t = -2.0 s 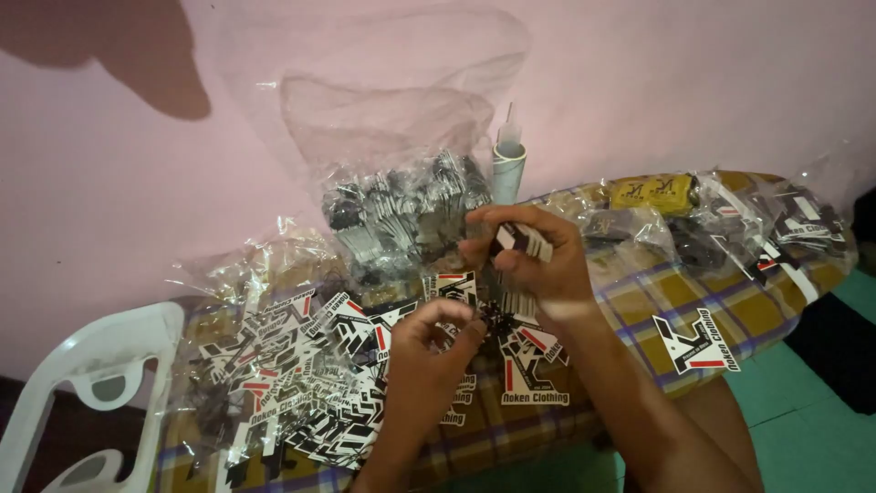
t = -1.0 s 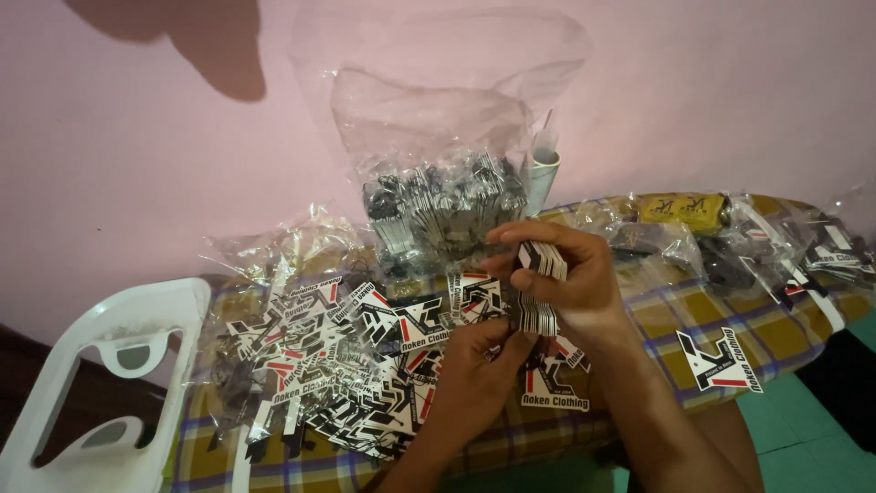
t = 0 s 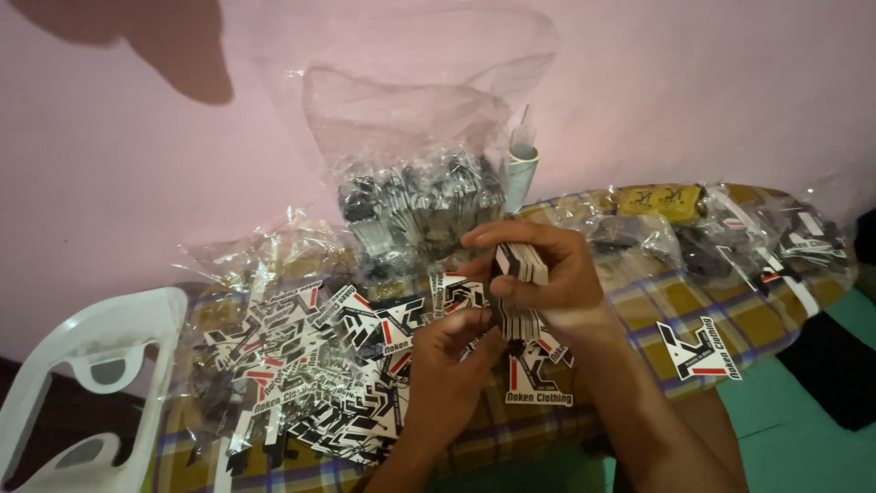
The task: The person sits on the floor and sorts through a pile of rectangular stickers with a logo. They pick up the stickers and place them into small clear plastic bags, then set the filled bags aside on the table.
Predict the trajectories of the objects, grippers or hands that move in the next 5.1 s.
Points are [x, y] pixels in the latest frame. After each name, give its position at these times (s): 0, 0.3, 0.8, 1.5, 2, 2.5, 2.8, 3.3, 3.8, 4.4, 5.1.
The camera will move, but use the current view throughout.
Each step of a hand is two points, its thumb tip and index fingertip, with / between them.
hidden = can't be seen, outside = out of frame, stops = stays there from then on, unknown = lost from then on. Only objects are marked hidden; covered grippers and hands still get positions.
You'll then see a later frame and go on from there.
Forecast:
stack of logo tags with black strings: [519, 288] [521, 288] [535, 280] [494, 298] [515, 289] [489, 316] [470, 343] [469, 344] [471, 329] [539, 318] [535, 293]
left hand: [504, 328]/[511, 326] [512, 334]/[519, 334] [528, 338]/[531, 335] [497, 362]/[506, 328] [507, 331]/[520, 354] [483, 346]/[446, 257] [485, 382]/[488, 351] [463, 370]/[479, 339] [469, 329]/[482, 319] [545, 347]/[546, 282] [560, 312]/[564, 284]
right hand: [488, 288]/[478, 245] [489, 283]/[485, 243] [505, 272]/[501, 232] [458, 317]/[452, 274] [490, 282]/[486, 239] [450, 362]/[447, 317] [429, 391]/[429, 356] [433, 388]/[426, 338] [432, 384]/[426, 326] [569, 392]/[475, 289] [758, 445]/[651, 176]

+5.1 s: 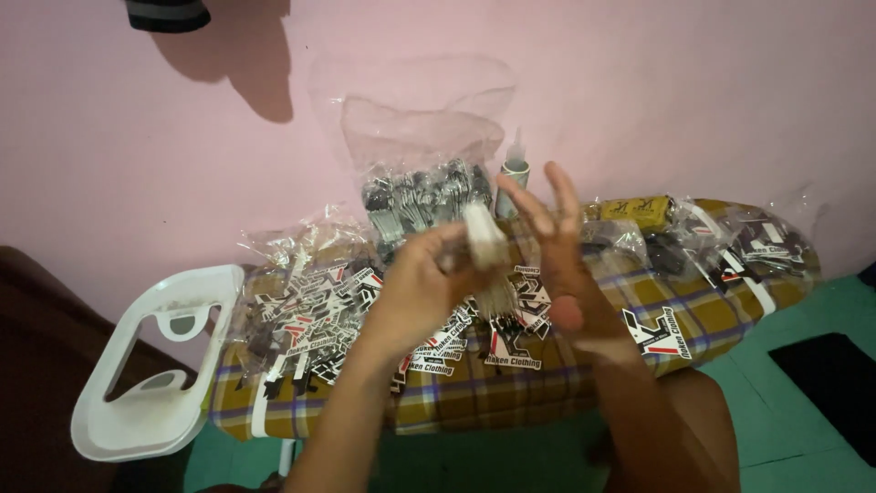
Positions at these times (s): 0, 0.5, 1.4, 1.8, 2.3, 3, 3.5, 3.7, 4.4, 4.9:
stack of logo tags with black strings: [487, 253] [473, 184] [435, 161] [445, 159] [428, 148] [439, 162] [465, 248] [457, 242] [445, 229] [431, 227]
left hand: [503, 266]/[510, 249] [495, 185]/[497, 159] [458, 146]/[455, 147] [460, 145]/[458, 144] [444, 135]/[441, 144] [461, 143]/[464, 144] [473, 273]/[454, 256] [456, 260]/[449, 253] [432, 245]/[414, 270] [420, 234]/[397, 277]
right hand: [570, 308]/[549, 165] [469, 268]/[460, 254] [471, 305]/[479, 221] [456, 283]/[460, 262] [460, 291]/[454, 257] [476, 285]/[482, 215] [473, 257]/[467, 237] [474, 251]/[470, 235] [502, 222]/[498, 210] [539, 222]/[533, 208]

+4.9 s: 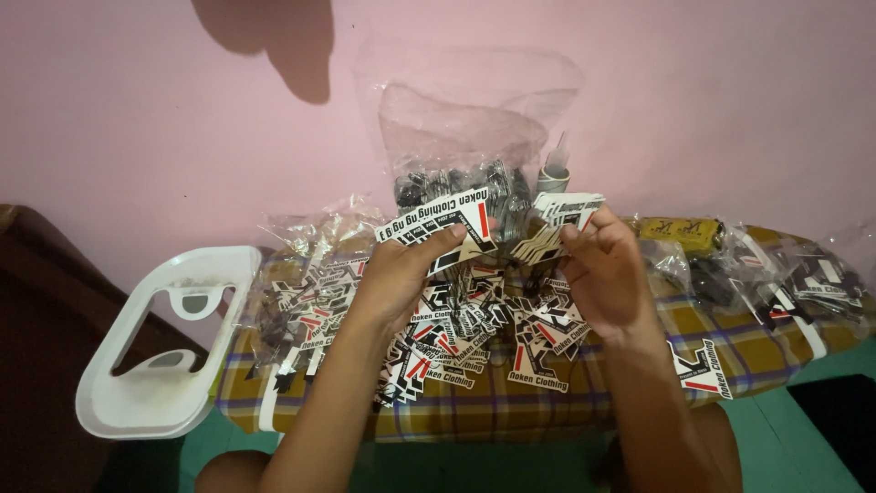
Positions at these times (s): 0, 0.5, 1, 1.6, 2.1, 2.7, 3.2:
stack of logo tags with black strings: [465, 229] [448, 222] [464, 229] [462, 227] [446, 212] [463, 236] [509, 255]
left hand: [457, 237]/[427, 280] [453, 235]/[431, 267] [452, 223]/[439, 245] [452, 214]/[454, 228] [444, 201]/[461, 211] [453, 208]/[480, 217] [531, 282]/[509, 228]
right hand: [577, 234]/[573, 218] [587, 223]/[584, 214] [500, 286]/[483, 254] [498, 297]/[477, 265] [493, 308]/[468, 273] [526, 271]/[512, 242] [525, 264]/[534, 211]

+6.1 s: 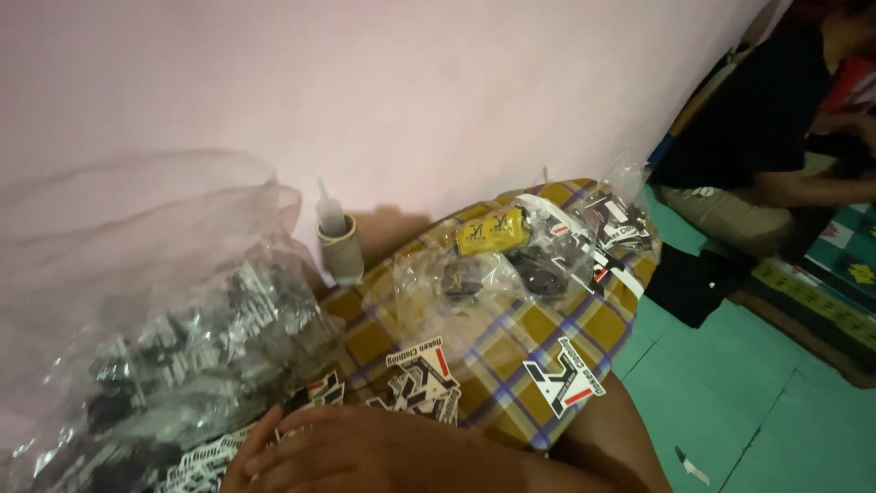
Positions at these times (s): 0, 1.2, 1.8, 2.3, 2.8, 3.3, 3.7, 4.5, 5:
stack of logo tags with black strings: [308, 411] outside outside outside outside [379, 359] [368, 366] [368, 365] [379, 360]
left hand: [272, 447]/[282, 412] outside outside outside outside outside outside outside outside
right hand: outside outside outside outside [374, 458]/[372, 449] [412, 351]/[446, 369] [397, 354]/[436, 374] [401, 357]/[439, 378] [409, 351]/[450, 376]

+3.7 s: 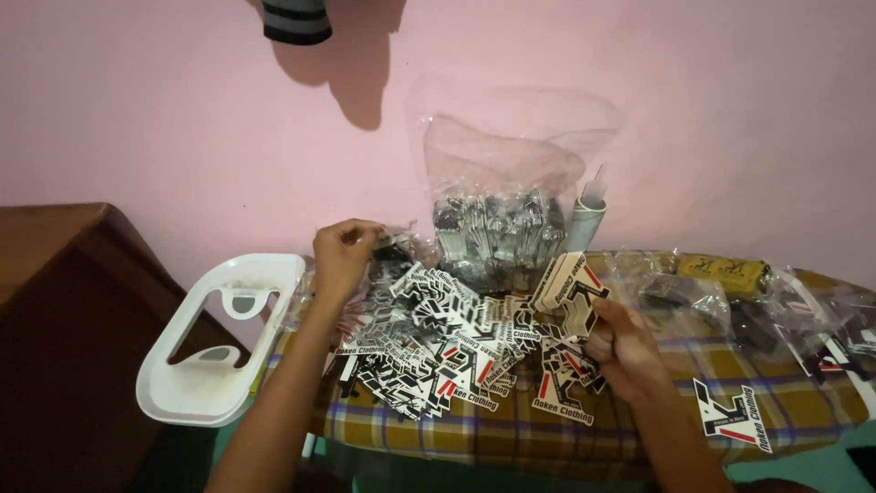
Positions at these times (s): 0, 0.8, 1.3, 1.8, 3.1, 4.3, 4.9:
stack of logo tags with black strings: [569, 292] [569, 292] [583, 289] [641, 274] [644, 279] [651, 275] [624, 291]
small bag of black strings: [393, 255] [366, 209] [393, 205] [514, 268] [563, 320] stops
small clear plastic bag: [383, 312] [383, 312] [383, 312] [383, 312] [384, 309] [396, 364] [457, 346]
left hand: [381, 238]/[387, 232] [333, 165]/[340, 158] [363, 147]/[373, 143] [472, 220]/[475, 221] [356, 308]/[362, 308] [386, 395]/[380, 385] [441, 318]/[438, 317]
right hand: [593, 297]/[615, 326] [594, 302]/[615, 332] [606, 297]/[628, 330] [664, 282]/[684, 320] [670, 295]/[679, 311] [678, 292]/[683, 306] [648, 310]/[658, 324]

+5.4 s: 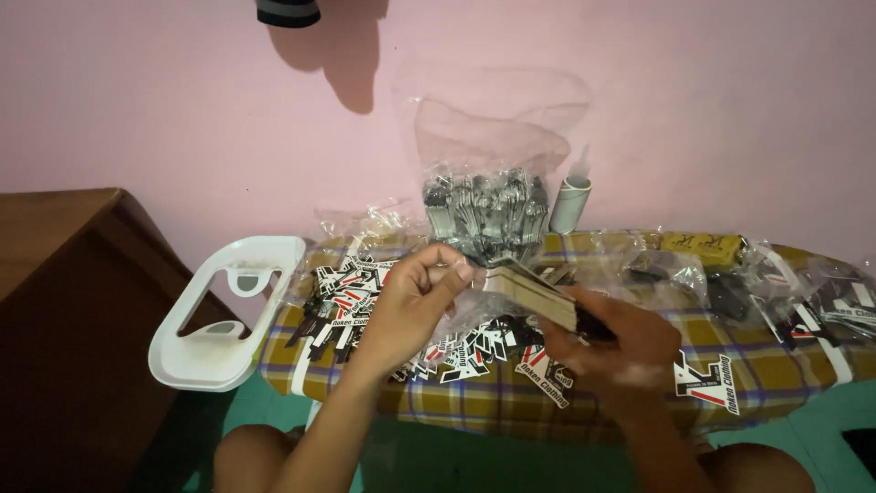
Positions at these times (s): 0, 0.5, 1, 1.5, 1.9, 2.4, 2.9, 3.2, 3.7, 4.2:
stack of logo tags with black strings: [534, 294] [510, 300] [520, 294] [517, 287] [530, 283] [478, 324] [484, 325] [468, 338] [478, 341] [475, 345]
small clear plastic bag: [476, 301] [453, 293] [460, 269] [476, 281] [487, 285] [464, 311] [464, 313] [450, 328] [476, 338] [474, 345]
left hand: [470, 273]/[472, 283] [460, 263]/[463, 270] [506, 310]/[500, 292] [526, 307]/[523, 299] [500, 402]/[447, 329] [460, 337]/[412, 286] [502, 382]/[436, 331] [411, 341]/[409, 270] [488, 360]/[474, 305] [479, 354]/[490, 349]
right hand: [547, 312]/[567, 288] [520, 320]/[534, 293] [526, 311]/[538, 282] [538, 303]/[535, 297] [555, 292]/[547, 288] [504, 340]/[501, 323] [515, 332]/[517, 312] [506, 359]/[519, 327] [501, 361]/[520, 326] [506, 355]/[509, 324]

